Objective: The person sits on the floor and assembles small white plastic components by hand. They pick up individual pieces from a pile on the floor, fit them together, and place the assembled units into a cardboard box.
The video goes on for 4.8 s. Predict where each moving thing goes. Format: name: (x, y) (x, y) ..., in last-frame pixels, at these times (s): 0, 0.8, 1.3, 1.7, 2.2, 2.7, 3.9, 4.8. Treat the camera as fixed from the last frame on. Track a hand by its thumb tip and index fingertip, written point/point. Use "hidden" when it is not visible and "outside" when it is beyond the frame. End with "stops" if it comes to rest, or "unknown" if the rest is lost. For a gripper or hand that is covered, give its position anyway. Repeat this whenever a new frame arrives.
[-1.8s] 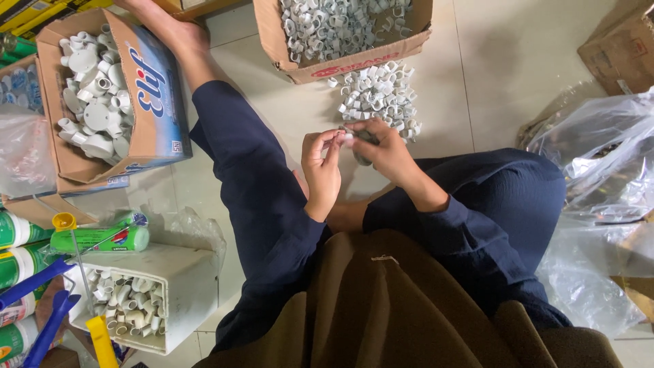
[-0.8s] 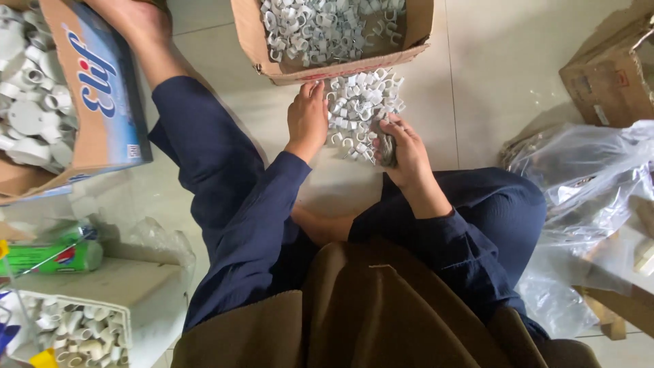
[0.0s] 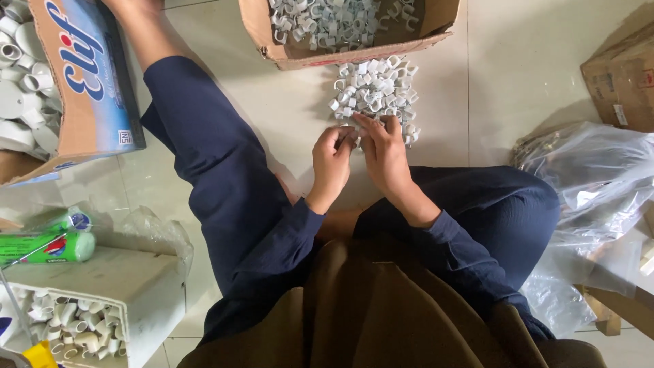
grey rag: (380, 150) (375, 153) (376, 148) (368, 154) (375, 158) (391, 140) (378, 143) (368, 150)
white plastic clip: (355, 138) (367, 130) (357, 138) (344, 134) (361, 142) hidden hidden hidden
left hand: (354, 131)/(356, 136) (357, 136)/(349, 133) (350, 139)/(352, 131) (334, 132)/(336, 126) (354, 135)/(357, 133) (322, 45)/(311, 21) (350, 142)/(350, 148) (340, 132)/(340, 131)
right hand: (367, 131)/(356, 113) (362, 140)/(367, 134) (354, 145)/(362, 132) (348, 148)/(352, 139) (357, 145)/(361, 140) (382, 129)/(389, 115) (365, 134)/(360, 128) (349, 146)/(359, 141)

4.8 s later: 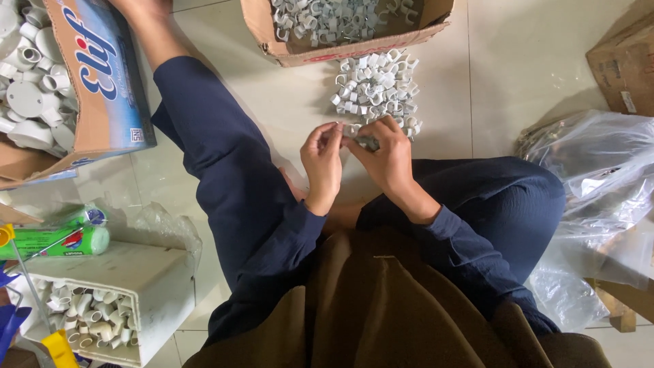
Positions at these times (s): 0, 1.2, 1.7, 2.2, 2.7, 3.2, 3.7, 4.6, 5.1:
grey rag: (369, 143) (385, 131) (392, 128) (366, 140) (379, 132) (369, 144) (375, 145) (387, 147) (396, 127)
left hand: (340, 126)/(341, 125) (314, 37)/(288, 5) (351, 132)/(351, 130) (345, 129)/(347, 131) (350, 132)/(351, 125) (359, 125)/(356, 124) (341, 123)/(341, 122) (358, 82)/(361, 86) (356, 114)/(351, 115)
right hand: (349, 139)/(360, 135) (389, 116)/(384, 102) (389, 110)/(389, 97) (355, 134)/(347, 126) (362, 129)/(371, 121) (356, 135)/(364, 137) (358, 128)/(352, 119) (388, 104)/(379, 132) (391, 116)/(401, 102)

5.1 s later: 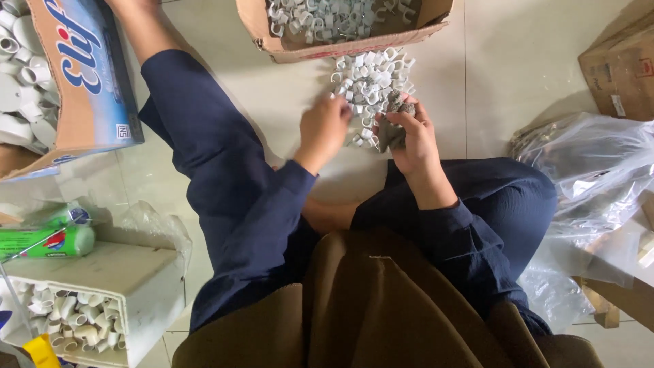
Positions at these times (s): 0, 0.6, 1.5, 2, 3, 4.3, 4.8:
grey rag: (392, 127) (382, 130) (372, 136) (374, 128) (376, 130) stops
left hand: (352, 112)/(346, 113) (351, 136)/(351, 138) (338, 133)/(341, 131) (334, 129)/(339, 133) (331, 131)/(337, 133) (326, 85)/(322, 87) (339, 124)/(334, 132)
right hand: (387, 115)/(398, 101) (377, 119)/(378, 107) (353, 134)/(355, 128) (352, 125)/(359, 118) (363, 121)/(356, 116) (372, 124)/(376, 108) (366, 129)/(369, 109)

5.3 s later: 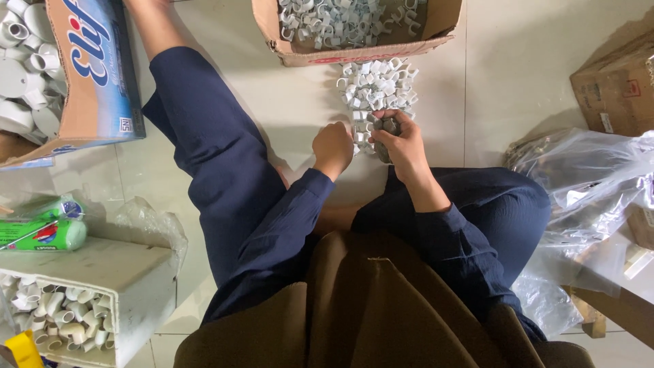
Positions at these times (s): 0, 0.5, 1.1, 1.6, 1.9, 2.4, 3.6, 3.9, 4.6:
grey rag: (386, 137) (386, 136) (378, 147) (389, 126) (387, 130) (384, 135) (380, 138) (376, 144) (389, 157)
white plastic clip: (349, 125) (362, 130) (361, 130) (354, 130) (350, 126) (347, 124) (358, 124) (361, 128) (375, 134)
left hand: (347, 135)/(343, 141) (357, 138)/(359, 136) (349, 135)/(356, 121) (351, 127)/(352, 127) (346, 122)/(345, 123) (343, 121)/(344, 121) (350, 125)/(355, 119) (354, 127)/(359, 122) (369, 121)/(370, 116)
right hand: (374, 133)/(376, 115) (377, 133)/(377, 116) (358, 134)/(361, 136) (378, 115)/(378, 113) (365, 127)/(358, 121) (373, 126)/(365, 118) (373, 123)/(368, 111) (359, 138)/(360, 132) (382, 127)/(372, 139)

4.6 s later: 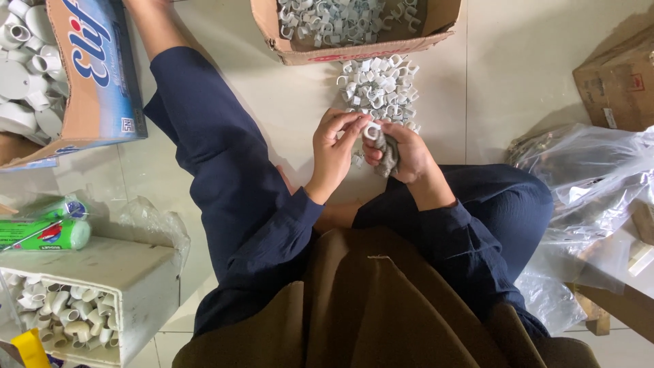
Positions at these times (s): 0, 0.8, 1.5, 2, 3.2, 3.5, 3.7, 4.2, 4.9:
grey rag: (387, 154) (400, 128) (366, 145) (375, 145) (363, 149) (365, 146) (364, 150) (371, 145) (371, 154)
white plastic clip: (357, 160) (360, 160) (347, 146) (353, 144) (345, 137) (346, 138) (346, 142) (343, 136) (354, 144)
left hand: (365, 118)/(367, 113) (358, 163)/(351, 152) (355, 150)/(343, 144) (354, 150)/(347, 140) (340, 140)/(339, 136) (341, 143)/(340, 141) (341, 141)/(341, 139) (332, 136)/(333, 129) (344, 145)/(349, 143)
right hand: (379, 124)/(369, 137) (393, 117)/(400, 106) (348, 144)/(353, 136) (359, 143)/(363, 136) (355, 139)/(350, 131) (354, 136)/(349, 130) (342, 151)/(346, 143) (358, 134)/(360, 131) (351, 151)/(354, 143)

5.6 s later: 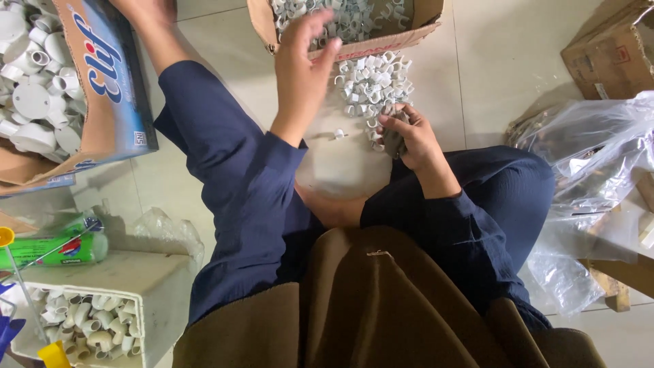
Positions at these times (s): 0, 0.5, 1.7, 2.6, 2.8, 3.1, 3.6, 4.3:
grey rag: (394, 135) (393, 132) (375, 135) (372, 132) (367, 137) (370, 141) (376, 148) (400, 130)
white plastic clip: (338, 134) (343, 135) (356, 128) (356, 126) (352, 129) (351, 129) (357, 131) hidden
left hand: (334, 40)/(329, 15) (342, 139)/(337, 141) (351, 129)/(360, 128) (357, 129)/(352, 126) (345, 127)/(347, 127) (345, 128)/(348, 127) (350, 125)/(350, 124) (303, 7)/outside
right hand: (381, 118)/(392, 116) (379, 125)/(384, 112) (368, 124)/(357, 117) (356, 130)/(362, 123) (353, 136)/(359, 130) (360, 126)/(356, 121) (356, 140)/(359, 137) (402, 98)/(397, 109)

